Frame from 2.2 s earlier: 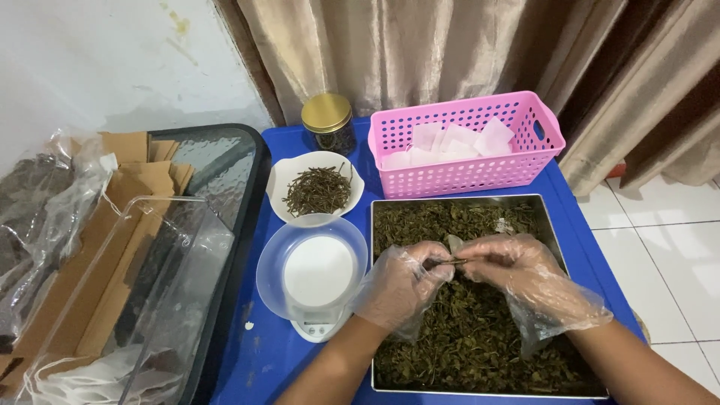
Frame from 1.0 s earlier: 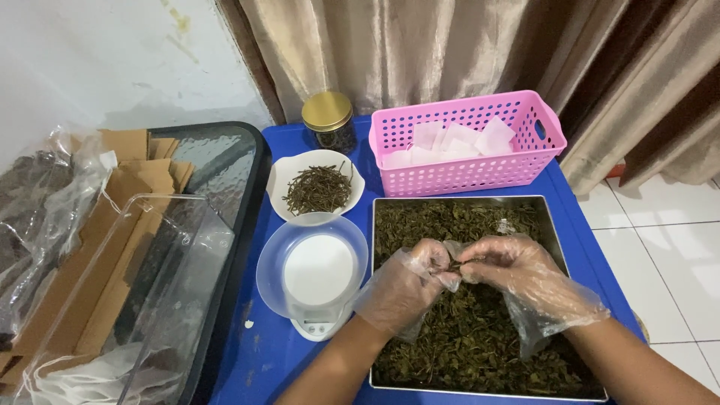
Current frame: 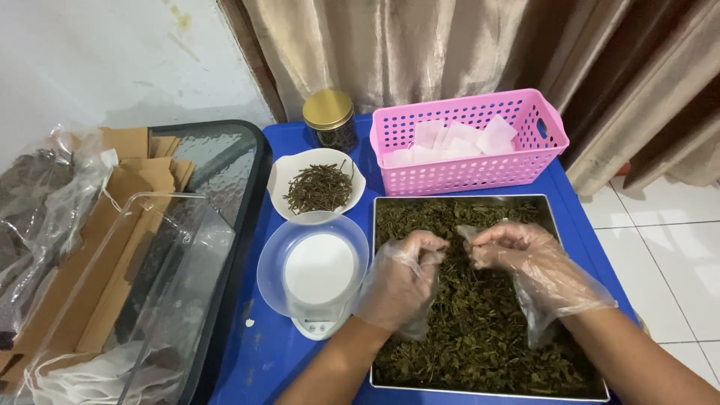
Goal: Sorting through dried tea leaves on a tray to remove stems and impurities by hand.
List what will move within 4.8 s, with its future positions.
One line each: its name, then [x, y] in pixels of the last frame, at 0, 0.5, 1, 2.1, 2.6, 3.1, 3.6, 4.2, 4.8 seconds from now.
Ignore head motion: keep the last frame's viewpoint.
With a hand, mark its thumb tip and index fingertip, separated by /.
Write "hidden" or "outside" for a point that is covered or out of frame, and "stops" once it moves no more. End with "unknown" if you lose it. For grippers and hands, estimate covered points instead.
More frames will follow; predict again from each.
left hand: [441, 253]/[441, 254] [465, 283]/[448, 266] [455, 278]/[436, 282] [448, 284]/[437, 282] [447, 275]/[439, 277] [452, 272]/[443, 264] [432, 267]/[440, 264] [435, 279]/[430, 281] [459, 264]/[451, 265]
right hand: [476, 257]/[473, 243] [475, 254]/[468, 249] [474, 260]/[463, 253] [482, 254]/[465, 252] [471, 268]/[458, 257] [490, 272]/[469, 250] [471, 254]/[468, 250] [473, 244]/[468, 247] [471, 252]/[464, 249]

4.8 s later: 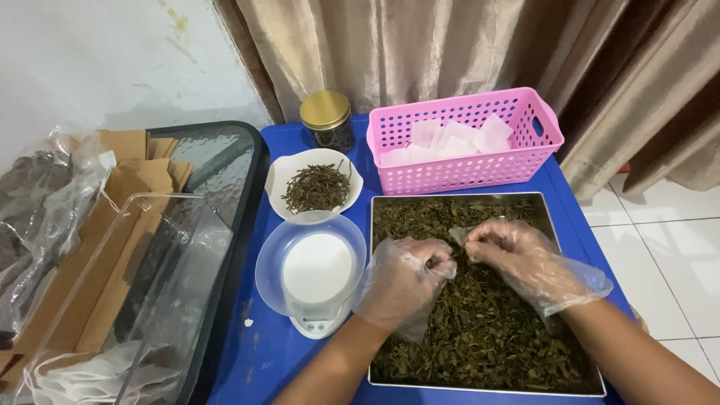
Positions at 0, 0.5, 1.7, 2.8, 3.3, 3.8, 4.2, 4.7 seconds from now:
thin dried tea stem: [434, 262] [459, 271] [488, 252] [456, 255] hidden hidden hidden hidden
left hand: [456, 262]/[447, 263] [468, 290]/[458, 286] [461, 278]/[455, 268] [410, 311]/[430, 292] [426, 322]/[443, 313] [474, 342]/[453, 289] [460, 340]/[460, 279] [447, 294]/[445, 270]
right hand: [468, 250]/[461, 247] [460, 271]/[453, 269] [487, 265]/[470, 258] [445, 237]/[440, 247] [290, 122]/[302, 126] [405, 236]/[390, 210] [486, 383]/[486, 275] [486, 292]/[475, 251]

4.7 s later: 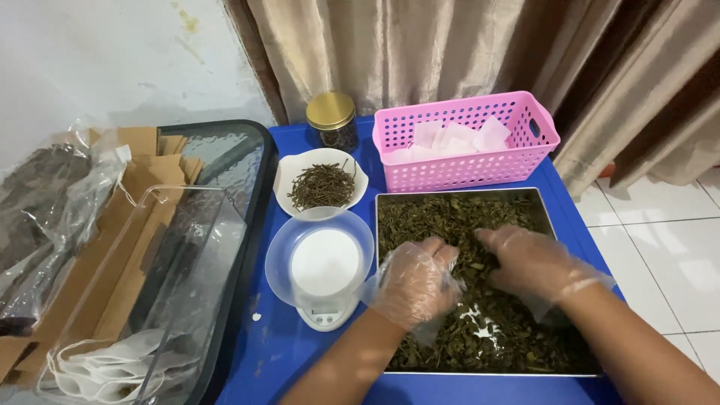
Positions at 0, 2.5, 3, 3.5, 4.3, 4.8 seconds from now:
left hand: [453, 284]/[452, 261] [448, 292]/[447, 291] [462, 259]/[459, 265] [459, 263]/[459, 245] [450, 274]/[455, 258] [447, 286]/[444, 273]
right hand: [492, 281]/[480, 242] [483, 236]/[474, 223] [483, 228]/[479, 224] [483, 230]/[476, 209] [480, 246]/[470, 242] [482, 234]/[479, 238]

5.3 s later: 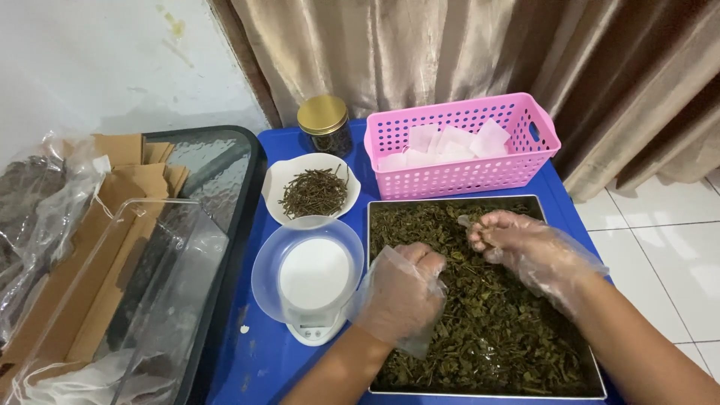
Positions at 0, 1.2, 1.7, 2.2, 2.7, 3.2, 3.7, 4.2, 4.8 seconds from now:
thin dried tea stem: hidden hidden [442, 265] [445, 265] [454, 272] [468, 243] hidden hidden hidden
small bunch of dried tea stems: [486, 233] hidden hidden hidden hidden hidden [466, 272] hidden hidden
left hand: [433, 285]/[439, 272] [440, 274]/[440, 265] [441, 273]/[439, 267] [438, 269]/[435, 263] [444, 263]/[440, 284] [436, 259]/[442, 243] [451, 268]/[456, 262] [456, 282]/[447, 261] [429, 306]/[447, 274]
right hand: [484, 238]/[477, 232] [466, 267]/[453, 252] [473, 249]/[467, 257] [474, 259]/[465, 257] [457, 282]/[449, 280] [466, 251]/[457, 243] [462, 268]/[450, 270] [471, 255]/[462, 257] [489, 261]/[484, 263]

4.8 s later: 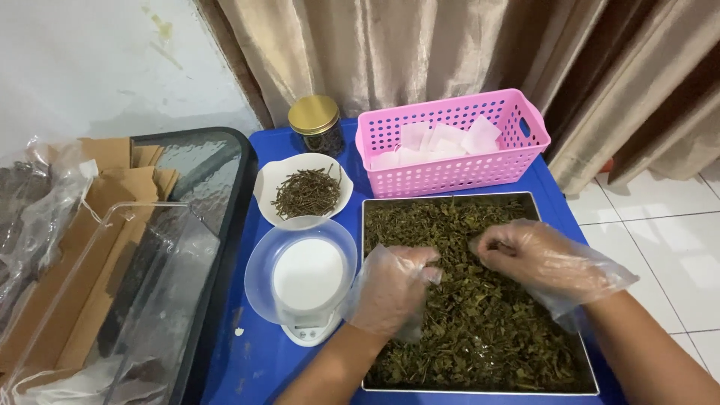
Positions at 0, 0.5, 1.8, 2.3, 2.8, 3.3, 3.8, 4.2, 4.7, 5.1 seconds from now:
small bunch of dried tea stems: hidden [462, 270] [486, 229] [493, 231] [501, 234] hidden hidden hidden [498, 213] [496, 236]
left hand: [422, 303]/[440, 271] [447, 272]/[453, 254] [425, 342]/[440, 288] [450, 280]/[453, 257] [449, 299]/[455, 271] [452, 296]/[450, 276] [451, 294]/[453, 273] [447, 309]/[447, 282] [439, 292]/[439, 264] [441, 293]/[435, 278]
right hand: [481, 256]/[476, 259] [443, 282]/[440, 272] [471, 234]/[457, 229] [455, 251]/[455, 262] [492, 219]/[487, 223] [459, 255]/[445, 255] [455, 272]/[456, 270] [463, 244]/[461, 253] [497, 210]/[483, 203] [495, 228]/[487, 233]

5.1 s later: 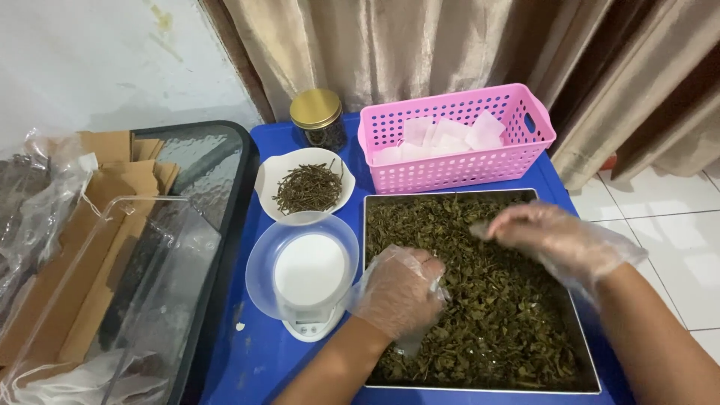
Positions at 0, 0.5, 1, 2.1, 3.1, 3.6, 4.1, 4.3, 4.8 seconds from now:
small bunch of dried tea stems: [500, 232] [496, 263] [504, 221] [497, 239] [485, 251] [479, 257] [478, 268] [476, 269] [480, 237]
left hand: [444, 289]/[438, 275] [441, 290]/[435, 281] [443, 290]/[435, 280] [443, 285]/[440, 278] [449, 305]/[462, 282] [449, 297]/[466, 275] [448, 298]/[461, 280] [444, 298]/[462, 279] [446, 306]/[453, 284]
right hand: [499, 225]/[491, 229] [484, 274]/[483, 280] [489, 225]/[491, 222] [491, 246]/[482, 256] [485, 264]/[496, 281] [477, 264]/[477, 274] [483, 272]/[465, 275] [480, 278]/[462, 277] [468, 250]/[459, 259]

